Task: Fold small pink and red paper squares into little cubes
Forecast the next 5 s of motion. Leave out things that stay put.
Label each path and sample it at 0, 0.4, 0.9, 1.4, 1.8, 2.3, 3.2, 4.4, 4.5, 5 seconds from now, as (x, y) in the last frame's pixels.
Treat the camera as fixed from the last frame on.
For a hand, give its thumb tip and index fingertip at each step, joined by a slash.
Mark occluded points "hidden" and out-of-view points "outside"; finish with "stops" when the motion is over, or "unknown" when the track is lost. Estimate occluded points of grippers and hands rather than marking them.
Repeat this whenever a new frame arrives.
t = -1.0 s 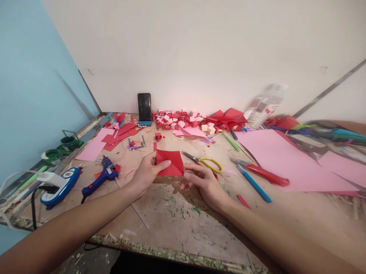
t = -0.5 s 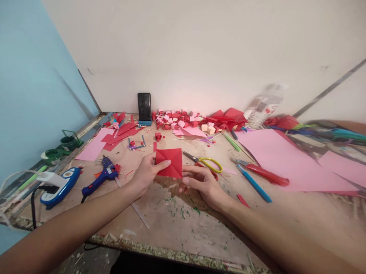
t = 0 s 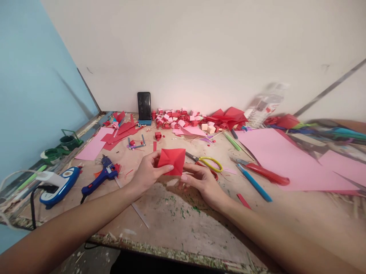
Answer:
red origami paper square: (172, 162) (171, 164) (171, 167) (172, 167) (174, 168) (175, 171) (173, 170) stops
left hand: (176, 166)/(172, 158) (179, 169)/(177, 163) (180, 171)/(176, 167) (179, 169)/(174, 165) (178, 170)/(174, 166) (179, 176)/(178, 168) (178, 174)/(175, 168) (178, 173)/(179, 178) stops
right hand: (179, 175)/(173, 165) (178, 181)/(171, 170) (177, 177)/(172, 169) (176, 181)/(173, 171) (176, 178)/(172, 170) (177, 174)/(179, 180) (177, 178)/(176, 182) (179, 171)/(183, 187) (179, 171)/(182, 186) (182, 170)/(186, 186)

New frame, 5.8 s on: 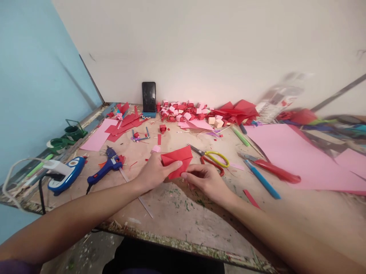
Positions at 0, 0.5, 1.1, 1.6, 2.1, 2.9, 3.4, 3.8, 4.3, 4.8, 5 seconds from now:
red origami paper square: (178, 161) (180, 166) (180, 168) (182, 162) (181, 163) (182, 162) (182, 163) (181, 162) (179, 159) stops
left hand: (183, 162)/(180, 168) (185, 168)/(186, 169) (185, 171)/(183, 172) (187, 165)/(182, 168) (186, 168)/(185, 171) (185, 167)/(182, 172) (187, 169)/(181, 175) (184, 166)/(181, 170) (183, 160)/(182, 163) (182, 158)/(180, 171) (186, 169)/(180, 173)
right hand: (180, 172)/(182, 181) (186, 166)/(192, 181) (188, 162)/(188, 167) (199, 157)/(195, 170) (188, 168)/(185, 168) (182, 170)/(184, 177) (180, 176)/(183, 182) (180, 176)/(184, 181) (192, 161)/(188, 172) (189, 161)/(185, 168) (188, 162)/(185, 168)

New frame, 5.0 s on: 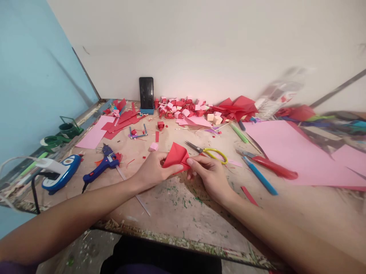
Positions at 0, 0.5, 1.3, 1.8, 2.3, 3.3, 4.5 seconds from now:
red origami paper square: (177, 157) (176, 160) (176, 161) (175, 159) (178, 163) (180, 160) (186, 151)
left hand: (184, 166)/(178, 171) (182, 167)/(176, 171) (182, 164)/(176, 170) (181, 159)/(177, 167) (183, 167)/(174, 174) (181, 164)/(180, 166) (180, 158)/(177, 162)

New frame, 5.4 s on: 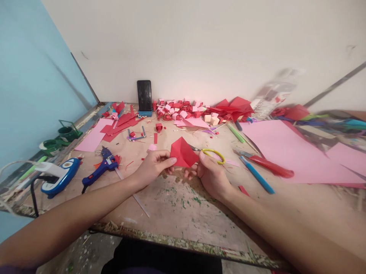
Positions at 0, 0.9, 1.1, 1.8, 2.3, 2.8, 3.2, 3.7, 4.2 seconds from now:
left hand: (180, 159)/(173, 167) (182, 163)/(178, 168) (184, 166)/(178, 170) (184, 165)/(179, 169) (184, 166)/(184, 164) (182, 164)/(178, 168) (183, 167)/(180, 170) (181, 161)/(179, 167) (183, 164)/(180, 168)
right hand: (197, 151)/(186, 160) (188, 154)/(188, 163) (187, 154)/(187, 166) (194, 152)/(182, 161) (182, 163)/(184, 172) (177, 169)/(179, 177) (174, 170)/(180, 182) (179, 167)/(179, 177) (182, 161)/(181, 173)

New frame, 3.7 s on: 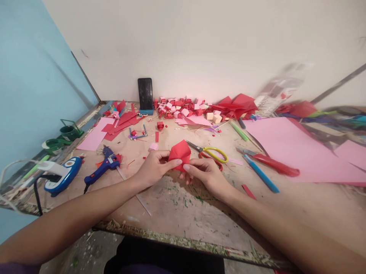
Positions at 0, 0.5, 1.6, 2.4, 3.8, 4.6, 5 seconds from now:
left hand: (183, 160)/(181, 166) (185, 163)/(182, 167) (181, 164)/(183, 168) (181, 165)/(179, 171) (181, 160)/(179, 166) (183, 163)/(179, 170) (183, 165)/(177, 172)
right hand: (181, 166)/(181, 176) (184, 160)/(183, 171) (187, 167)/(184, 173) (187, 164)/(186, 173) (181, 165)/(184, 177) (183, 164)/(183, 178) (185, 162)/(189, 180)

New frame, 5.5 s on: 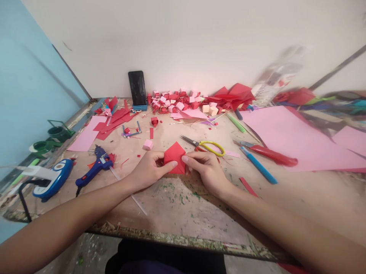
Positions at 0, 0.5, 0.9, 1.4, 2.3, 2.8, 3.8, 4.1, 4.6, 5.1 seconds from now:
red origami paper square: (175, 158) (176, 160) (177, 161) (178, 166) (174, 174) (176, 158) (176, 164) (175, 164) (176, 166) (174, 167)
left hand: (178, 162)/(175, 168) (179, 164)/(170, 172) (174, 154)/(177, 157) (174, 156)/(176, 155) (175, 155)/(176, 153) (175, 156)/(173, 161) (172, 154)/(174, 154) (173, 154)/(173, 154) (174, 154)/(174, 158) (175, 155)/(175, 159)
right hand: (181, 155)/(186, 171) (179, 156)/(180, 164) (180, 156)/(179, 159) (182, 157)/(178, 154) (176, 164)/(175, 167) (180, 157)/(179, 160) (184, 156)/(177, 153) (183, 157)/(175, 153) (178, 157)/(177, 164) (176, 158)/(178, 168)

